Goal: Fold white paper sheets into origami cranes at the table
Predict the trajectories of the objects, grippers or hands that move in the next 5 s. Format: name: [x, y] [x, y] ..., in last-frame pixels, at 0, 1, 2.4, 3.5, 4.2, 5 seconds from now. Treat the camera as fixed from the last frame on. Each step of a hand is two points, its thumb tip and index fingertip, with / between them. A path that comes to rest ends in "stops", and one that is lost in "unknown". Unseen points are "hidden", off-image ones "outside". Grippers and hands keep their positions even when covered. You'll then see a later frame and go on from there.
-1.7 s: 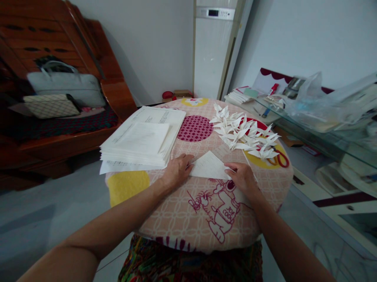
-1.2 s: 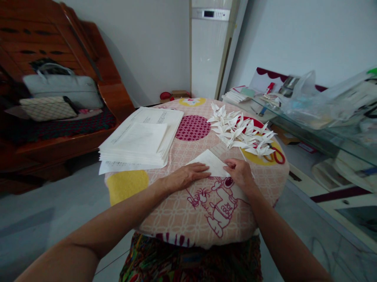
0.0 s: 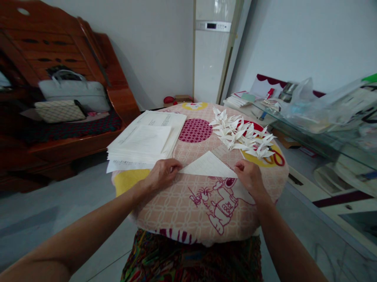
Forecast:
left hand: [180, 169]/[184, 168] [200, 173]/[201, 156] [189, 168]/[191, 167] [195, 176]/[193, 180] [197, 168]/[199, 159] [193, 168]/[197, 158]
right hand: [235, 168]/[234, 168] [219, 172]/[217, 162] [227, 172]/[224, 171] [226, 180]/[225, 183] [225, 175]/[221, 168] [228, 177]/[221, 170]

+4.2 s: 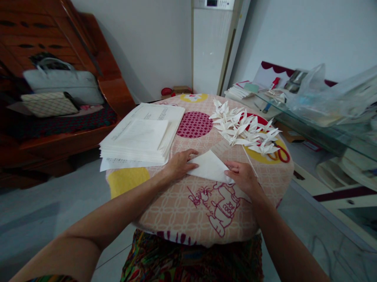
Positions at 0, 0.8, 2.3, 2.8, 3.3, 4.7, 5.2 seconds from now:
left hand: [196, 165]/[198, 155] [193, 166]/[196, 155] [193, 165]/[193, 152] [193, 165]/[193, 152] [193, 164]/[194, 153] [209, 175]/[215, 167] [208, 177]/[214, 169]
right hand: [226, 172]/[222, 165] [229, 175]/[222, 168] [230, 175]/[223, 172] [230, 175]/[223, 172] [230, 175]/[223, 172] [244, 174]/[238, 171] [215, 177]/[212, 179]

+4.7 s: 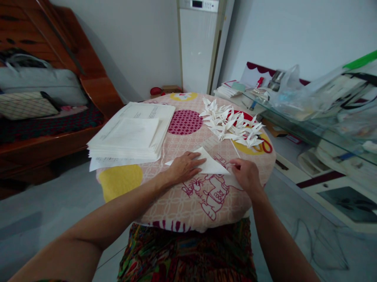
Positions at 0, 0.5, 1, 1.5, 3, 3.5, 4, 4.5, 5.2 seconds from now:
white paper sheet with printed text: [204, 162] [201, 159] [203, 162] [203, 161] [200, 163] [200, 161] [198, 154] [196, 148] [195, 161]
left hand: [200, 169]/[206, 161] [199, 170]/[205, 162] [200, 170]/[206, 160] [201, 171]/[205, 160] [188, 158]/[193, 150] [194, 158]/[194, 150] unknown
right hand: [233, 165]/[227, 163] [206, 170]/[204, 172] [221, 176]/[219, 177] [212, 170]/[209, 168] [210, 165]/[210, 166] [211, 163]/[211, 165] [211, 154]/[213, 143] [209, 149]/[209, 144] [211, 163]/[210, 153]

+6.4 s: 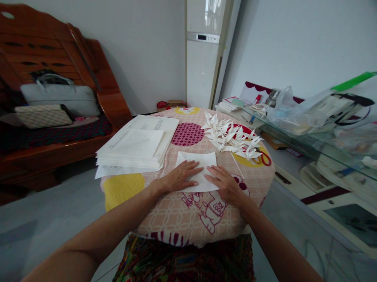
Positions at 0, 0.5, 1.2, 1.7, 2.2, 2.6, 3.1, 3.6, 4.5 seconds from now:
left hand: [197, 185]/[203, 169] [185, 191]/[197, 180] [186, 159]/[180, 163] [182, 162]/[181, 162] [182, 162]/[178, 159] stops
right hand: [215, 183]/[204, 177] [219, 182]/[209, 177] [214, 163]/[214, 166] [216, 164]/[213, 165] stops

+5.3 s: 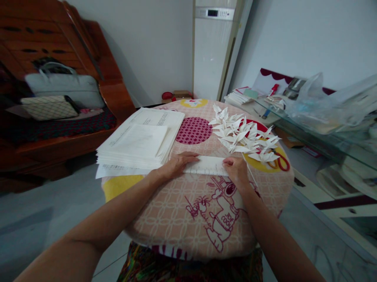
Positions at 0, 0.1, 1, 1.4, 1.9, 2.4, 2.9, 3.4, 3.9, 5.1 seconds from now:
left hand: [186, 164]/[199, 161] [186, 166]/[201, 163] [196, 172]/[209, 170] [197, 172]/[209, 170] [198, 172]/[207, 168] [198, 172]/[208, 167] [200, 171]/[206, 163] [197, 172]/[203, 161] [187, 171]/[198, 162] [177, 168]/[193, 157]
right hand: [225, 164]/[221, 162] [225, 164]/[221, 162] [227, 162]/[224, 161] [212, 169]/[209, 170] [208, 174]/[206, 174] [232, 177]/[231, 179] [211, 172]/[212, 172] stops

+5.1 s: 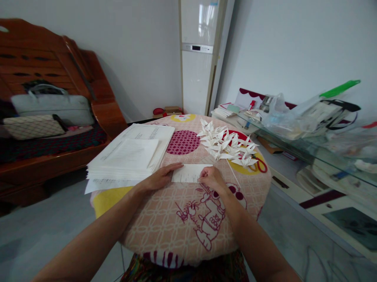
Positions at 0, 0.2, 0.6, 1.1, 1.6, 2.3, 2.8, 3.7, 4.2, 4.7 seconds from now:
white paper sheet with printed text: [192, 173] [192, 173] [192, 172] [192, 173] [193, 173] [191, 174] [191, 174] [187, 158] [189, 161] [188, 163]
left hand: [167, 178]/[183, 166] [169, 175]/[182, 167] [169, 176]/[182, 168] [170, 176]/[183, 168] [176, 167]/[183, 160] [183, 167]/[185, 165] [184, 167]/[186, 163] [178, 157]/[178, 152] [180, 156]/[183, 155] [184, 157]/[185, 160]

